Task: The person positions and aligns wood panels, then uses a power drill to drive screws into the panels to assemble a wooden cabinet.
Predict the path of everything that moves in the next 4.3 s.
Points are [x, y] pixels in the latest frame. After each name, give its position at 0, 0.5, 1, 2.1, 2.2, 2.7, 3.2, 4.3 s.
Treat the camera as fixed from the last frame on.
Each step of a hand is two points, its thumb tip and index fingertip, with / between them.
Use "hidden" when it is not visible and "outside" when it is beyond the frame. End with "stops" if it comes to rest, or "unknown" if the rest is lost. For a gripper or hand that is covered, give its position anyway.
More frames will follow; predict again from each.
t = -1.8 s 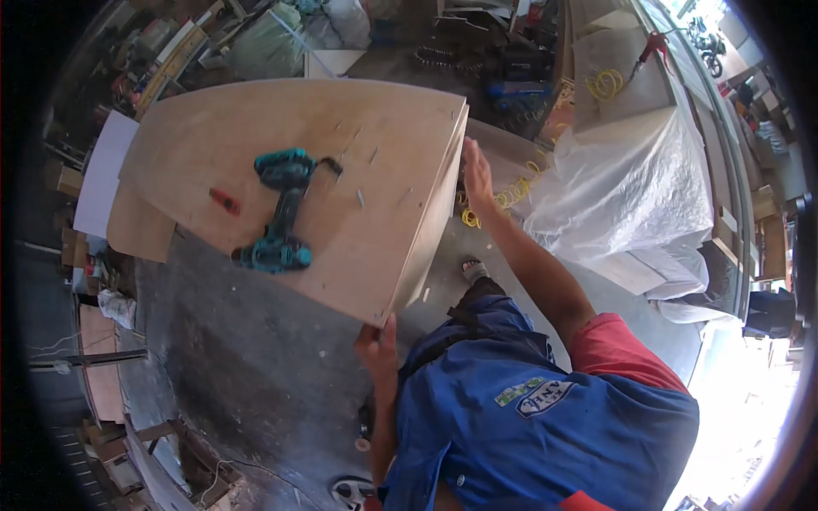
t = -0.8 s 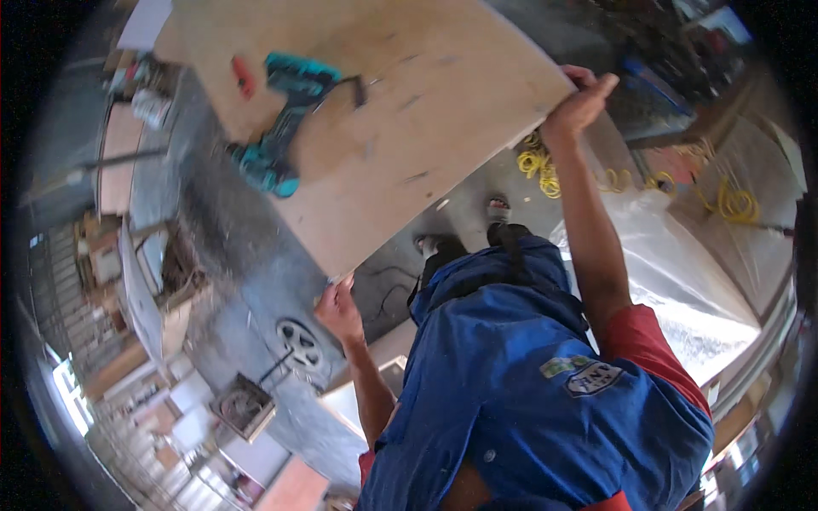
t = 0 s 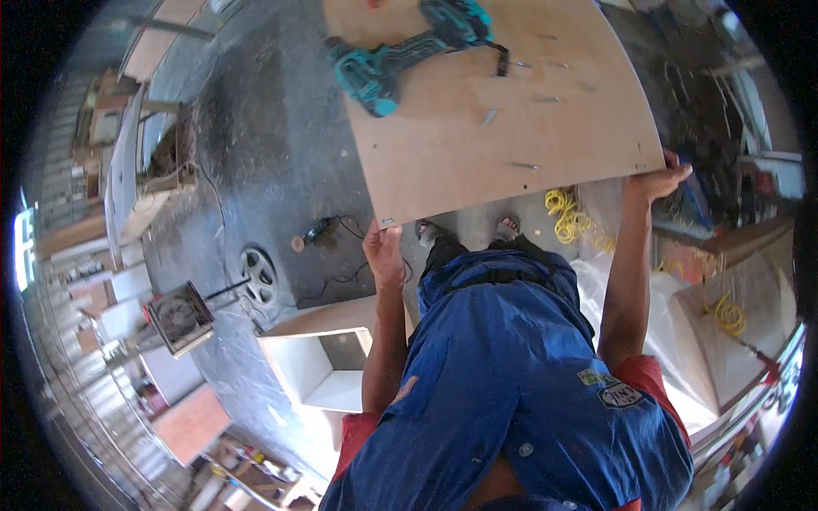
plain plywood end panel: hidden hidden hidden [390, 219] [381, 221] [376, 218] [380, 214] [541, 193]
left hand: [395, 225]/[393, 212] [430, 216]/[419, 200] [441, 217]/[431, 197] [423, 208]/[441, 197] [423, 208]/[440, 198] [423, 210]/[438, 205] [421, 208]/[440, 205] [401, 199]/[420, 188]
right hand: [689, 169]/[657, 149] [697, 153]/[677, 143] [444, 227]/[420, 200] [426, 224]/[388, 189] [429, 224]/[391, 181] [435, 220]/[406, 186] [434, 220]/[414, 195] [411, 219]/[402, 199]

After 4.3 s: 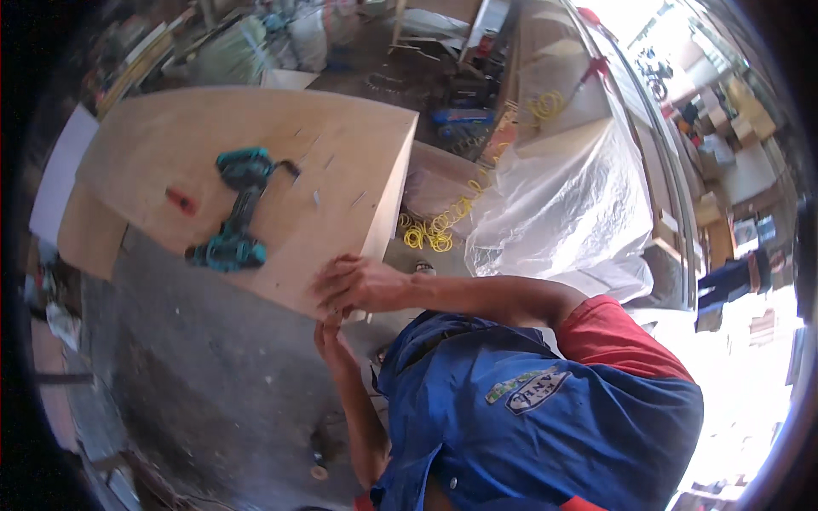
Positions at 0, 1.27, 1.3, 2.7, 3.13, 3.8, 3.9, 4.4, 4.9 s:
teal cordless drill: [240, 211] [240, 211] [240, 211] [240, 211] [243, 210] [224, 155] [260, 154] [316, 165] [309, 157]
plain plywood end panel: [387, 215] [390, 213] [390, 213] hidden hidden [362, 281] [360, 282] [361, 286] [363, 289]
left hand: [328, 319]/[331, 303] [315, 376]/[311, 386] [315, 376]/[312, 386] [357, 313]/[343, 304] [366, 295]/[354, 290] [351, 295]/[334, 303] [352, 294]/[335, 304] [347, 298]/[333, 306] [344, 298]/[330, 305]
right hand: [346, 315]/[327, 308] [407, 131]/[399, 128] [406, 131]/[399, 130] [320, 256]/[304, 244] [272, 197]/[230, 205] [262, 164]/[241, 159] [294, 163]/[274, 158] [363, 157]/[331, 174] [357, 152]/[324, 165]

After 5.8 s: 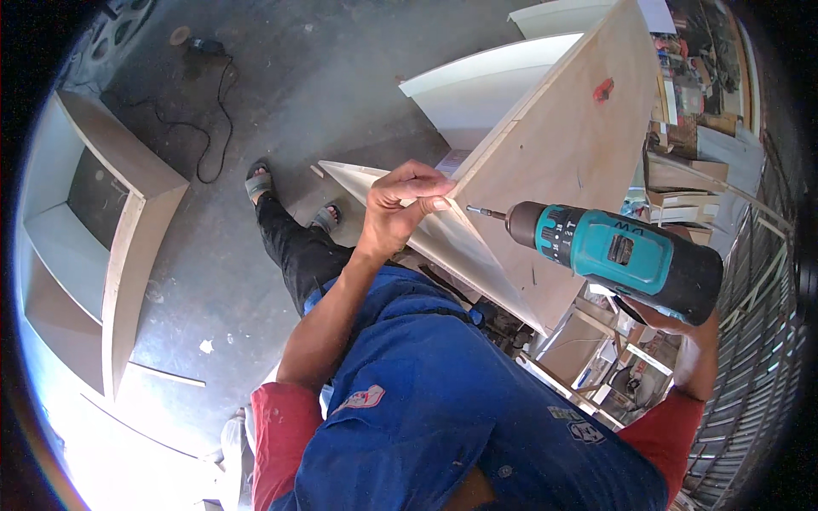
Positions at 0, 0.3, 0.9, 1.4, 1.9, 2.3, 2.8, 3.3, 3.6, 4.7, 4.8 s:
teal cordless drill: [620, 253] [624, 249] [622, 260] [630, 253] [636, 242] [629, 272] [617, 290] [613, 286] [617, 297] [634, 286] [638, 285]
plain plywood end panel: [447, 249] [444, 247] [446, 246] [448, 249] [448, 250] [446, 246] [419, 213] [395, 183] [390, 184] [416, 222] [414, 222]
left hand: [447, 204]/[452, 185] [448, 203]/[451, 186] [452, 205]/[456, 189] [455, 205]/[459, 185] [465, 206]/[468, 166] [471, 219]/[458, 184] [463, 243]/[455, 194] [477, 241]/[449, 202] [479, 239]/[451, 202] [480, 231]/[456, 196] [481, 230]/[457, 195]
right hand: [621, 307]/[635, 239] [621, 301]/[633, 238] [618, 303]/[619, 234] [628, 291]/[640, 240] [632, 285]/[638, 246] [619, 299]/[620, 241] [605, 295]/[606, 275] [605, 301]/[605, 270] [606, 305]/[611, 277] [611, 291]/[629, 243] [614, 297]/[632, 242]

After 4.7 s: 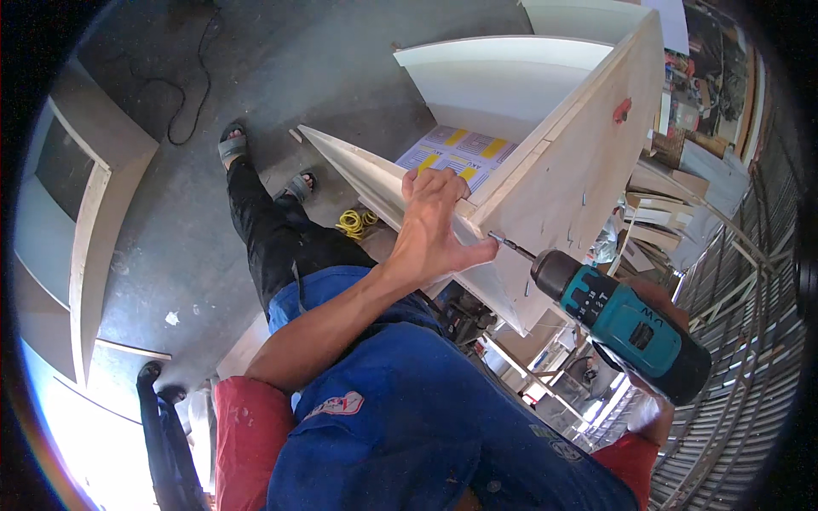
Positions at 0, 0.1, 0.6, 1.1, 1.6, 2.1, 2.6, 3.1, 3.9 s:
teal cordless drill: [626, 326] [631, 324] [634, 318] [626, 313] [637, 299] [632, 297] [626, 302] [617, 318] [603, 284]
plain plywood end panel: [415, 224] [414, 224] [418, 227] [419, 225] [423, 253] [421, 260] [421, 243] [418, 224] [438, 251]
left hand: [482, 241]/[463, 202] [483, 241]/[464, 201] [486, 241]/[465, 203] [485, 243]/[465, 202] [474, 226]/[468, 195] [468, 229]/[485, 207] [482, 241]/[471, 174] [483, 242]/[468, 196] [473, 235]/[467, 185]
right hand: [604, 325]/[626, 280] [605, 329]/[630, 280] [613, 347]/[633, 296] [610, 325]/[618, 299] [617, 333]/[636, 275] [611, 330]/[636, 284] [605, 337]/[625, 281] [605, 323]/[613, 313] [607, 303]/[615, 266]

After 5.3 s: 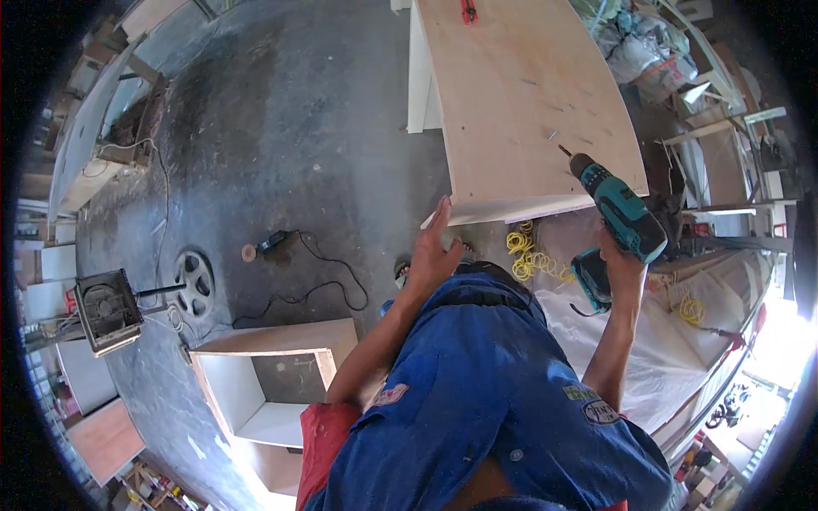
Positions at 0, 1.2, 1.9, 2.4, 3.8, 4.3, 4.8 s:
teal cordless drill: [616, 217] [485, 117] [495, 118] stops
plain plywood end panel: [505, 212] [480, 210] [528, 207] [533, 208] [608, 212] stops
left hand: [457, 240]/[448, 197] [465, 252]/[453, 195] [462, 247]/[444, 201] [414, 224]/[397, 200] [622, 194]/[633, 180] [626, 188]/[634, 183] [619, 188]/[624, 177]
right hand: [598, 228]/[607, 215] [508, 173]/[509, 156] [564, 243]/[566, 236] [618, 205]/[630, 201] [614, 188]/[618, 183] stops

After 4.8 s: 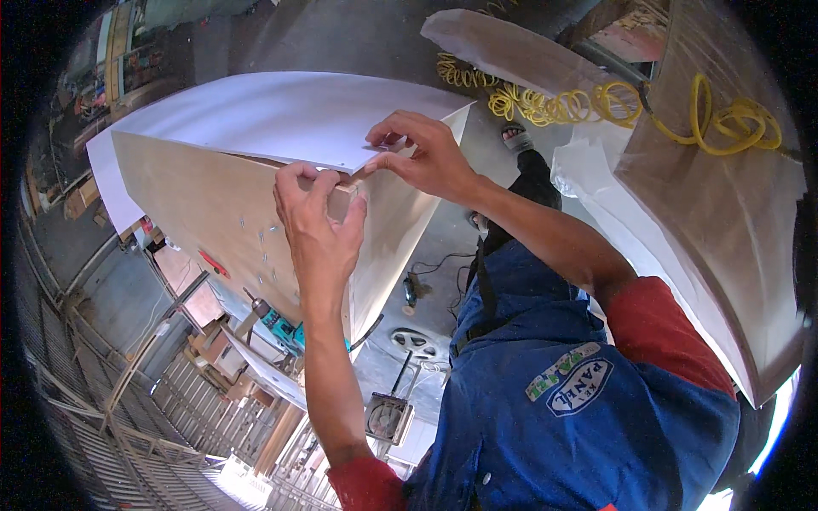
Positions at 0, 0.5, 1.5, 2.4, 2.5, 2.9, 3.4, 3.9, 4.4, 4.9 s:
teal cordless drill: [286, 330] [286, 330] [286, 330] [286, 330] [286, 330] [294, 314] [308, 402] [329, 375] [324, 386] [320, 390]
plain plywood end panel: [394, 230] [392, 222] [385, 241] [386, 275] [385, 280] [377, 291] [376, 309] [377, 317] [375, 317] [373, 323]
left hand: [357, 199]/[338, 180] [319, 191]/[309, 172] [309, 231]/[292, 205] [375, 339]/[363, 331] [378, 336]/[366, 327] [366, 316]/[365, 295] [361, 318]/[363, 293] [359, 320]/[364, 303] [361, 324]/[364, 301] [360, 331]/[363, 307]
right hand: [370, 166]/[372, 140] [377, 173]/[366, 156] [386, 169]/[383, 153] [300, 352]/[292, 347] [298, 351]/[286, 341] [303, 317]/[259, 301] [325, 403]/[320, 389] [346, 377]/[345, 369] [343, 393]/[326, 370] [340, 398]/[328, 378]

